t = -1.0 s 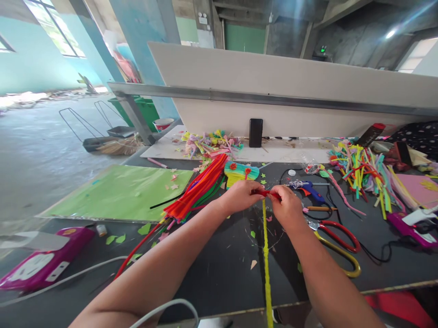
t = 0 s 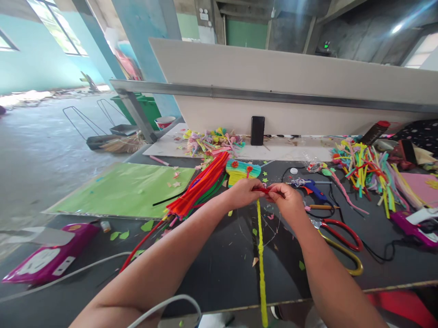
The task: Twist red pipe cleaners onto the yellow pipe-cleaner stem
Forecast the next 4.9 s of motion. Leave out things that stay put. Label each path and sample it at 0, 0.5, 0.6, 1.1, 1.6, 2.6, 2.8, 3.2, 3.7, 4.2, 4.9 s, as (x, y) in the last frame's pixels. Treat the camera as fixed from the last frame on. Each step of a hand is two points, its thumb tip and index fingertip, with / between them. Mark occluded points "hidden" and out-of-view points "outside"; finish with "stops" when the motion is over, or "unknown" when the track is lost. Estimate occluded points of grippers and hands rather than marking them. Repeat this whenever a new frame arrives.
yellow pipe-cleaner stem with red top and wire loop: (261, 241) (256, 242) (255, 243) (252, 246) (254, 246) (261, 244) (260, 244) (246, 250) (243, 254) (245, 254) (271, 247)
left hand: (264, 194)/(264, 194) (261, 193)/(261, 195) (261, 194)/(261, 196) (262, 198)/(264, 199) (262, 198)/(261, 200) (263, 193)/(264, 193) (263, 193)/(263, 195) (261, 202)/(261, 203) (263, 206)/(264, 208) (265, 207)/(266, 209) (270, 196)/(267, 199)
right hand: (270, 193)/(270, 193) (272, 195)/(271, 196) (272, 195)/(272, 197) (272, 196)/(271, 198) (273, 197)/(271, 199) (266, 195)/(267, 198) (267, 195)/(267, 192) (269, 202)/(263, 196) (271, 205)/(262, 202) (272, 206)/(263, 203) (273, 199)/(267, 194)

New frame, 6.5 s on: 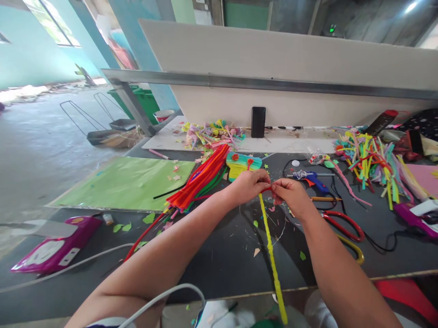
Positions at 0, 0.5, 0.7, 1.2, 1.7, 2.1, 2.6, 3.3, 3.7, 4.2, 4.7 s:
yellow pipe-cleaner stem with red top and wire loop: (268, 237) (269, 231) (268, 232) (268, 233) (265, 233) (262, 231) (261, 232) (263, 231) (262, 232) (263, 232) (267, 232)

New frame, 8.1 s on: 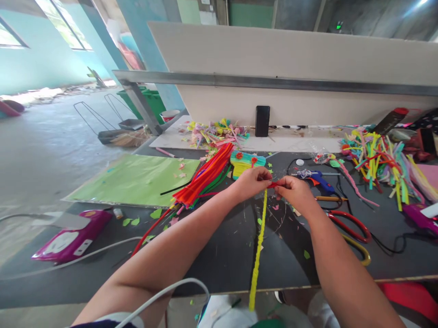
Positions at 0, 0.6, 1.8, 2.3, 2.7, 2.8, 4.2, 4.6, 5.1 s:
right hand: (276, 188)/(275, 188) (279, 181)/(278, 189) (273, 187)/(276, 191) (276, 189)/(277, 190) (277, 186)/(279, 192) (276, 186)/(276, 190) (284, 180)/(284, 180) (281, 183)/(282, 188) (285, 179)/(283, 187)

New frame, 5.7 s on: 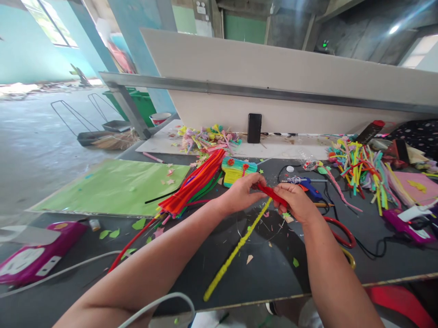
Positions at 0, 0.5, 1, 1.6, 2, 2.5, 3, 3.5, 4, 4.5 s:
yellow pipe-cleaner stem with red top and wire loop: (249, 233) (255, 240) (257, 240) (257, 242) (253, 240) (255, 242) (255, 242) (257, 233) stops
left hand: (265, 195)/(266, 188) (267, 196)/(271, 193) (265, 196)/(269, 189) (264, 197)/(267, 195) (265, 196)/(268, 197) (265, 199)/(268, 197) (265, 196)/(267, 197) (264, 188)/(262, 184) stops
right hand: (274, 189)/(274, 198) (273, 188)/(273, 196) (275, 187)/(272, 197) (270, 192)/(269, 197) (273, 189)/(270, 196) (273, 190)/(271, 199) (268, 198)/(267, 198) (274, 191)/(273, 194) stops

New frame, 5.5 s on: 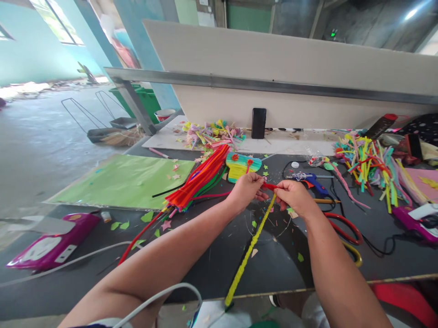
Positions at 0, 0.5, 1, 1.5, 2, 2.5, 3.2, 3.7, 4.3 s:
left hand: (267, 179)/(264, 183) (267, 181)/(266, 183) (262, 176)/(264, 184) (267, 186)/(266, 194) (269, 189)/(264, 192) (267, 190)/(264, 191) (264, 191)/(262, 194) (268, 185)/(267, 196) (270, 186)/(264, 191)

